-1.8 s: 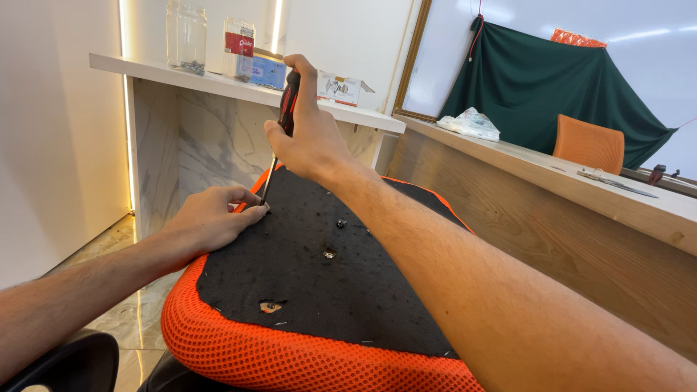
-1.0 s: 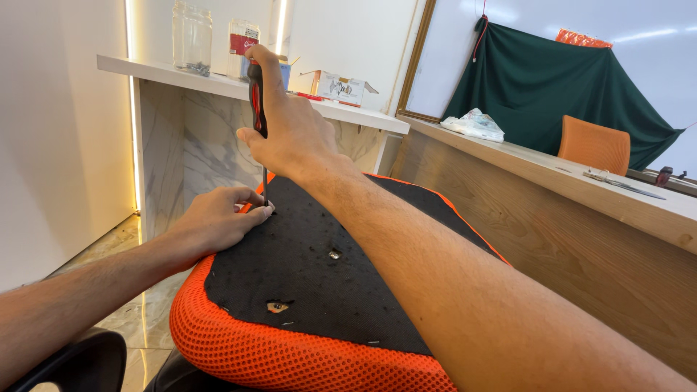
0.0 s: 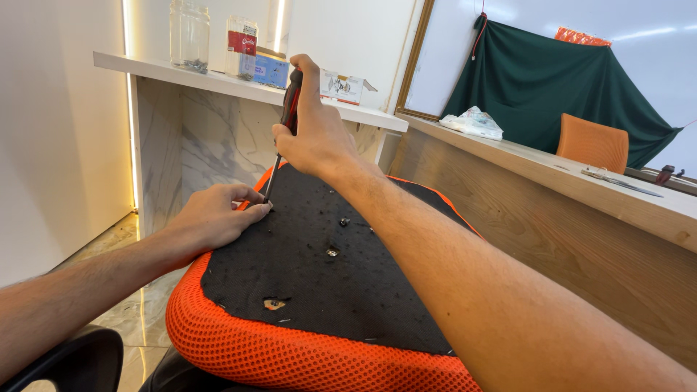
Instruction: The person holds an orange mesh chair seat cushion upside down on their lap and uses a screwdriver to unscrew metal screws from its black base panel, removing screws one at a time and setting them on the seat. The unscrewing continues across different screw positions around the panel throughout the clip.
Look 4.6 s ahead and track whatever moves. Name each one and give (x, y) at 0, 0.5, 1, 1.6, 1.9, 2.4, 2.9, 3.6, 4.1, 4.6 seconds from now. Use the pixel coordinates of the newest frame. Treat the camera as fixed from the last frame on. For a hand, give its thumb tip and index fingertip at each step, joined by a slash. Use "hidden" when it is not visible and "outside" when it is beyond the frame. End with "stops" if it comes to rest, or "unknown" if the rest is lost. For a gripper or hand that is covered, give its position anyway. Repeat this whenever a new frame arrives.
red and black screwdriver: (286, 126) (293, 130) (291, 130) (275, 126) (267, 127) (275, 127) (293, 127) (277, 122) (269, 124) (275, 126)
right hand: (276, 130)/(295, 56) (274, 130)/(303, 62) (279, 134)/(301, 68) (264, 133)/(276, 54) (251, 131)/(267, 58) (263, 131)/(282, 59) (283, 129)/(306, 60) (268, 113)/(290, 60) (270, 133)/(276, 50) (267, 134)/(283, 58)

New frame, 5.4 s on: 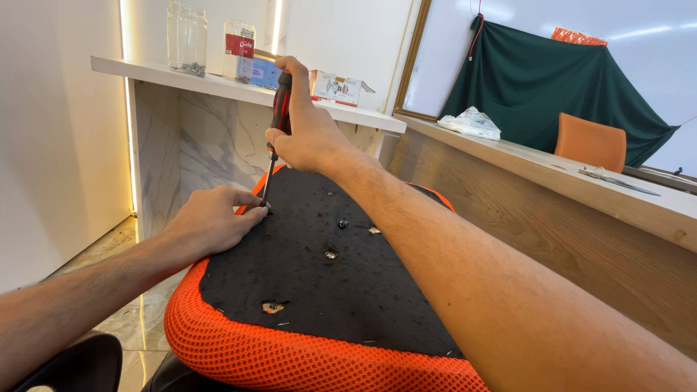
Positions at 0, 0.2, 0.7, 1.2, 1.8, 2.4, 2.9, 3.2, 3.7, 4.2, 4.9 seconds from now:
red and black screwdriver: (278, 128) (277, 130) (271, 129) (281, 129) (288, 131) (278, 128) (286, 128) (291, 133) (287, 133) (263, 130) (293, 133)
right hand: (265, 133)/(278, 58) (259, 135)/(283, 66) (262, 132)/(276, 62) (278, 137)/(289, 71) (271, 134)/(296, 67) (273, 133)/(285, 62) (275, 129)/(293, 63) (281, 124)/(305, 72) (280, 122)/(299, 68) (252, 138)/(266, 64) (285, 134)/(302, 73)

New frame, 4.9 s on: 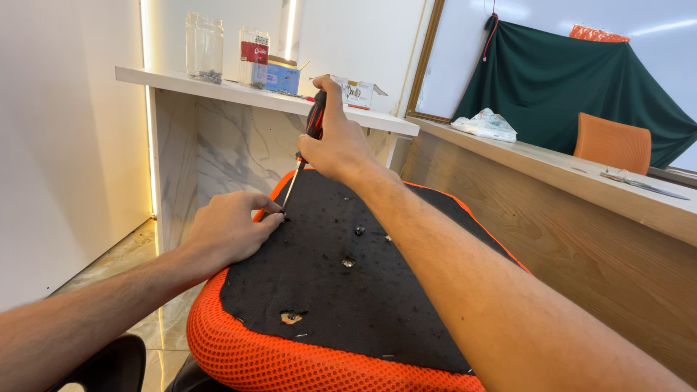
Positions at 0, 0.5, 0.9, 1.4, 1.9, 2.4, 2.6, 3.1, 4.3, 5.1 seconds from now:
red and black screwdriver: (309, 138) (317, 140) (318, 145) (326, 151) (310, 136) (327, 136) (326, 146) (323, 149) (326, 150) (324, 156)
left hand: (279, 219)/(277, 215) (280, 219)/(277, 214) (280, 220)/(276, 215) (277, 215)/(283, 204) (278, 217)/(283, 202) (287, 211)/(288, 198) (286, 216)/(288, 204) (278, 219)/(281, 208) (273, 219)/(279, 206) (265, 217)/(266, 197)
right hand: (301, 139)/(317, 79) (306, 138)/(332, 81) (310, 142)/(333, 83) (320, 143)/(356, 95) (300, 133)/(324, 76) (326, 128)/(348, 82) (312, 134)/(347, 97) (311, 134)/(347, 93) (315, 140)/(349, 95) (318, 148)/(351, 104)

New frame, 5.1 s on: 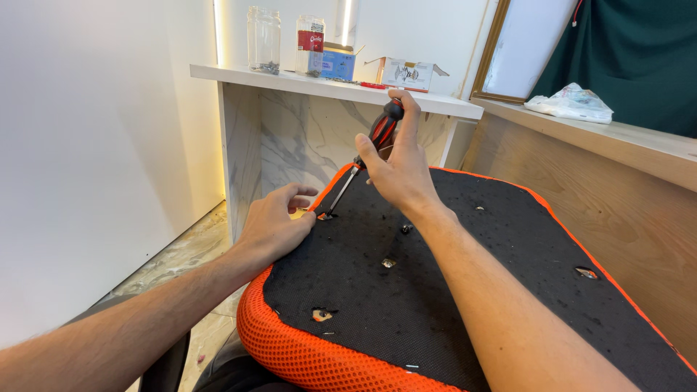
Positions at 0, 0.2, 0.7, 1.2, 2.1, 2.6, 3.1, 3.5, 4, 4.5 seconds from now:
red and black screwdriver: (369, 150) (369, 153) (373, 153) (357, 148) (363, 152) (365, 153) (357, 152) stops
left hand: (311, 212)/(313, 192) (306, 218)/(301, 206) (321, 220)/(314, 244) (337, 234)/(323, 212) (335, 231)/(309, 229) (336, 233)/(311, 245) (334, 234)/(309, 212) (336, 234)/(318, 213) stops
right hand: (362, 142)/(397, 94) (364, 149)/(393, 95) (364, 150)/(400, 102) (350, 145)/(379, 93) (357, 147)/(385, 98) (359, 148)/(392, 101) (350, 149)/(373, 93) (339, 150)/(360, 91) (338, 152)/(362, 94) (348, 155)/(366, 99)

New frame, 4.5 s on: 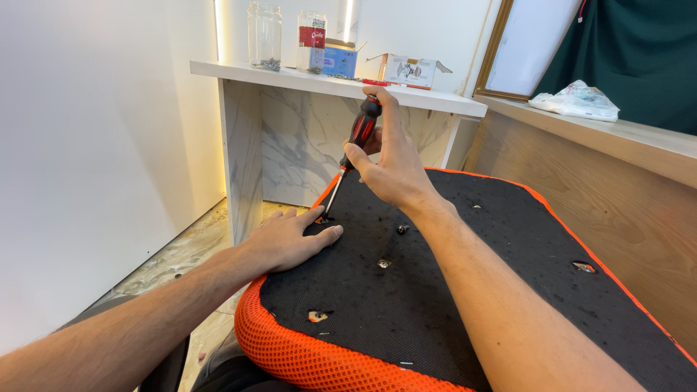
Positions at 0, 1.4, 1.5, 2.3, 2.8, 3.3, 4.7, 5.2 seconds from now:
red and black screwdriver: (354, 148) (361, 150) (358, 150) (359, 144) (434, 171) (422, 185) (335, 195) (318, 196)
orange mesh seat cushion with black base: (419, 273) (420, 272) (419, 272) (418, 270) (428, 272) (426, 268) (409, 268) (395, 265)
small dark metal screw: (402, 230) (402, 230) (402, 230) (402, 230) (402, 230) (402, 230) (402, 230) (385, 222)
small dark metal screw: (325, 217) (326, 216) (325, 216) (323, 213) (373, 165) (362, 195) hidden hidden
left hand: (337, 232)/(318, 210) (338, 231)/(321, 211) (337, 233)/(320, 212) (338, 230)/(319, 208) (347, 224)/(326, 197) (345, 222)/(337, 205) (339, 209)/(316, 209) (323, 210)/(303, 213)
right hand: (349, 150)/(368, 93) (356, 143)/(383, 94) (349, 143)/(374, 90) (341, 134)/(376, 86) (451, 159)/(481, 172) (438, 166)/(468, 170) (400, 198)/(423, 178) (377, 217)/(378, 215)

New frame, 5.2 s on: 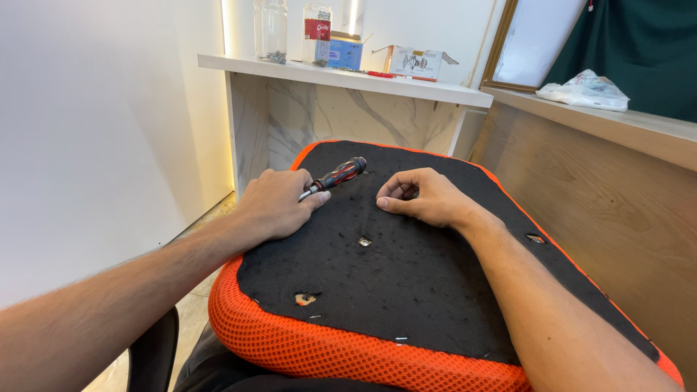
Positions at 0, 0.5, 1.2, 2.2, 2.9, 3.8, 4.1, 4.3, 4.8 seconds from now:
red and black screwdriver: (320, 185) (317, 183) (292, 196) (303, 190) (312, 177) (310, 184) (315, 186) stops
orange mesh seat cushion with black base: (396, 253) (393, 253) (397, 251) (419, 249) (425, 246) (431, 247) (434, 251) stops
left hand: (324, 199)/(305, 201) (324, 195)/(307, 199) (295, 200)/(301, 231) (298, 205)/(302, 221) (306, 185)/(315, 202) (308, 190)/(312, 208) (313, 191)/(317, 205) stops
right hand: (378, 205)/(380, 203) (383, 195)/(389, 195) (428, 216)/(436, 217) (615, 223)/(621, 225) (507, 238)/(505, 237) (344, 248)/(345, 246) (348, 253)/(347, 247) (329, 260)/(327, 254) (331, 245)/(323, 256)

